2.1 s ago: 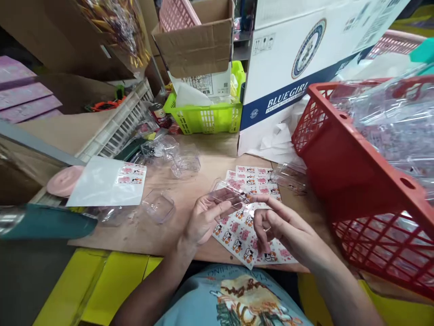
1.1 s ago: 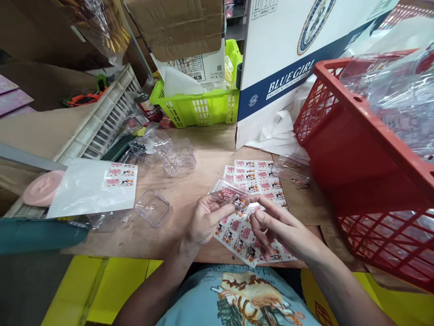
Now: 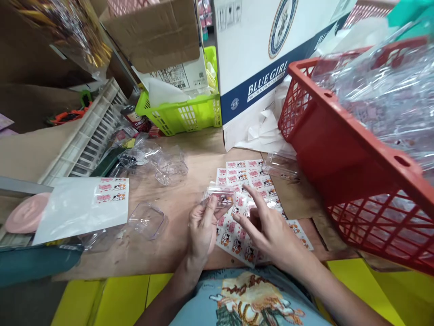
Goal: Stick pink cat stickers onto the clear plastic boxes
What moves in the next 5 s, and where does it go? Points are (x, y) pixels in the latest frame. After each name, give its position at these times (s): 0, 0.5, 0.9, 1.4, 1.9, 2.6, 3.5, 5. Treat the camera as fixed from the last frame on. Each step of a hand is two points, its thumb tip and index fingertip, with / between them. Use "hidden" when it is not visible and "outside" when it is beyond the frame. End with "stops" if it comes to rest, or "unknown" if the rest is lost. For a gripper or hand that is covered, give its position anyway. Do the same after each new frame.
clear plastic box: (220, 199) (264, 178) (257, 191) (272, 186) stops
clear plastic box: (148, 221) (148, 221) (148, 221) (148, 221) (148, 221) (148, 221) (207, 210) (216, 201)
pink cat sticker sheet: (237, 234) (237, 234) (228, 211) (225, 213) (223, 214) (232, 227) stops
pink cat sticker: hidden hidden hidden hidden hidden (207, 181) (209, 170) (220, 204)
left hand: (218, 197)/(222, 198) (231, 219)/(231, 203) (213, 208)/(208, 204) (210, 205)/(207, 196) (208, 203)/(211, 198) (210, 190)/(220, 189) (186, 218)/(203, 215) (222, 210)/(220, 201)
right hand: (234, 215)/(233, 194) (268, 196)/(274, 167) (244, 200)/(238, 178) (220, 186)/(220, 188) (211, 207)/(209, 201) (225, 204)/(219, 195) (201, 236)/(213, 177) (240, 228)/(232, 206)

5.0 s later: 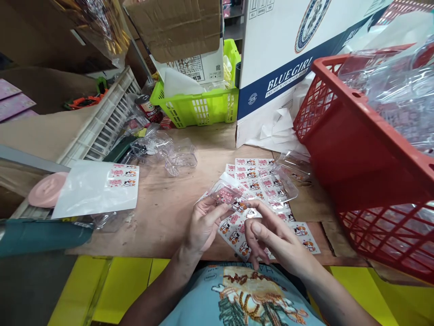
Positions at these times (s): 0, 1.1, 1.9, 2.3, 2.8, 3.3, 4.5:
pink cat sticker sheet: (235, 223) (235, 223) (232, 220) (234, 205) (233, 221) (243, 220) (201, 218)
pink cat sticker: hidden hidden hidden hidden hidden (236, 190) (232, 169)
left hand: (232, 205)/(231, 196) (225, 199)/(228, 200) (225, 198)/(222, 188) (221, 195)/(226, 194) (217, 198)/(221, 195) (227, 208)/(228, 203) (170, 161)/(176, 154)
right hand: (251, 225)/(242, 202) (247, 218)/(254, 191) (238, 193)/(236, 194) (225, 197)/(223, 197) (227, 197)/(227, 195) (236, 199)/(234, 205) (239, 200)/(239, 175)

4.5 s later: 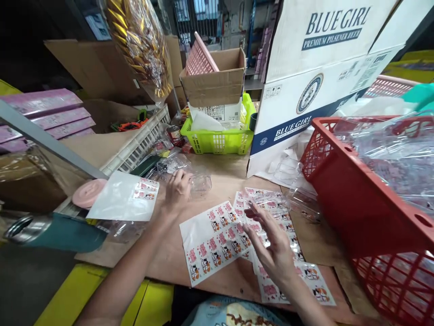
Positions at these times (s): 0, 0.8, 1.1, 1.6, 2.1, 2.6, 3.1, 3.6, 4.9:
clear plastic box: (197, 183) (204, 196) (224, 208) (232, 217) (232, 217) (232, 217) (229, 217) (226, 215) (303, 152)
pink cat sticker: (245, 195) (222, 156) (223, 164) (236, 223) (235, 221) (236, 221) (236, 220) (237, 219) hidden
left hand: (188, 180)/(194, 174) (206, 203)/(207, 197) (211, 208)/(218, 208) (240, 228)/(240, 217) (241, 228)/(242, 218) (238, 229)/(240, 219) (232, 216)/(239, 217) (235, 223)/(238, 217) (223, 216)/(218, 203)
right hand: (249, 223)/(251, 200) (200, 206)/(229, 164) (221, 221)/(232, 173) (267, 260)/(247, 227) (261, 252)/(244, 223) (258, 249)/(243, 224) (252, 245)/(240, 224) (247, 240)/(239, 223) (277, 189)/(284, 167)

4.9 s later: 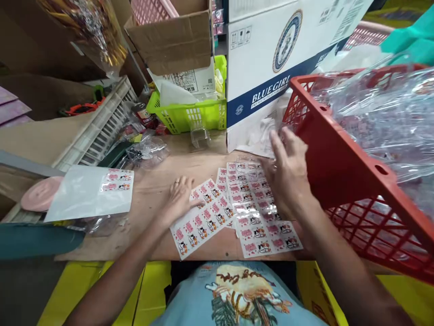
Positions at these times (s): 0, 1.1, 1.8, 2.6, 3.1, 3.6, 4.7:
clear plastic box: (281, 118) (277, 138) stops
clear plastic box: (200, 138) (200, 138) (200, 138) (205, 132) (198, 146) (231, 177) (224, 179)
clear plastic box: hidden hidden hidden hidden hidden (170, 167) (192, 162)
pink cat sticker sheet: (201, 217) (215, 220) (195, 196) stops
pink cat sticker: hidden (205, 187) (215, 177) (222, 162) (248, 129) (266, 128) (228, 184)
left hand: (206, 194)/(201, 183) (201, 201)/(203, 197) (215, 187)/(220, 186) (209, 126)/(206, 139) (187, 137)/(188, 138) (178, 158)/(187, 157) (224, 187)/(224, 179)
right hand: (255, 160)/(260, 135) (204, 197)/(202, 200) (233, 186)/(226, 177) (222, 203)/(231, 167) (220, 183)/(244, 143) (220, 199)/(265, 141) (262, 224)/(239, 191)

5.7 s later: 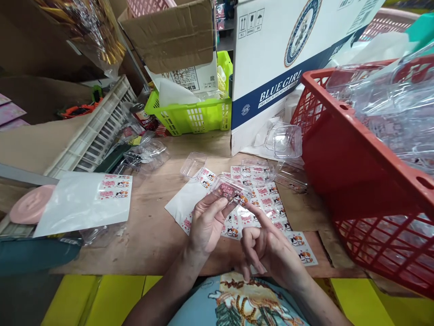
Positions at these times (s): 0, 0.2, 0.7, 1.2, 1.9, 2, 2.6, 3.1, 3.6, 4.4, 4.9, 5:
clear plastic box: (228, 192) (228, 194) (241, 197) (306, 157) stops
pink cat sticker sheet: (197, 203) (197, 203) (197, 203) (199, 211) (198, 230) (199, 229) (197, 231) (200, 239) (205, 238) (209, 244) (207, 244) (205, 241)
pink cat sticker: (232, 194) (232, 195) (248, 204) hidden hidden hidden hidden hidden hidden hidden hidden hidden
left hand: (228, 199)/(227, 189) (225, 196)/(227, 190) (242, 205)/(241, 200) (210, 235)/(208, 213) (195, 212)/(191, 204) (194, 210)/(191, 206) (192, 210)/(193, 205) (194, 204)/(199, 202) (201, 209)/(203, 207) (205, 214)/(204, 207) (207, 215)/(207, 208) (204, 214)/(203, 208)
right hand: (268, 233)/(244, 202) (265, 231)/(243, 202) (247, 215)/(261, 180) (240, 179)/(240, 160) (204, 203)/(197, 173) (203, 202)/(199, 172) (201, 189)/(210, 196) (202, 197)/(201, 200) (215, 192)/(214, 200) (222, 188)/(221, 196) (218, 194)/(216, 202) (226, 185)/(224, 194)

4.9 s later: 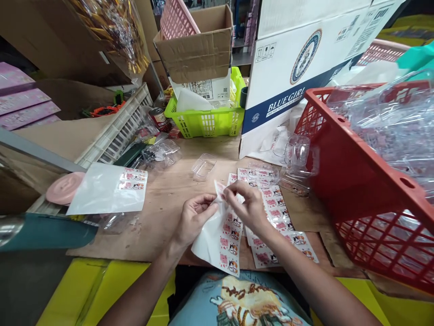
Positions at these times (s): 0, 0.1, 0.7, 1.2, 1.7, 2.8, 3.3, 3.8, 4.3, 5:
clear plastic box: (203, 167) (203, 167) (203, 167) (203, 167) (203, 167) (187, 146) (202, 163) (227, 186) stops
pink cat sticker sheet: (218, 231) (216, 229) (218, 232) (215, 216) (202, 212) stops
pink cat sticker: hidden hidden (222, 190) (234, 181) (228, 192) (248, 170) (237, 175) (233, 190) (229, 192) (229, 192)
left hand: (219, 206)/(218, 201) (216, 205)/(214, 201) (218, 206)/(219, 199) (203, 199)/(202, 191) (230, 200)/(236, 206) (198, 157)/(199, 157) (210, 174)/(211, 172) (230, 192)/(228, 187) (233, 199)/(233, 191) (231, 198)/(233, 190)
right hand: (229, 188)/(227, 196) (237, 180)/(235, 188) (225, 194)/(223, 200) (241, 177)/(238, 182) (233, 211)/(230, 191) (263, 187)/(258, 174) (260, 208)/(251, 182) (261, 218)/(244, 190) (256, 216)/(241, 194) (251, 213)/(240, 192)

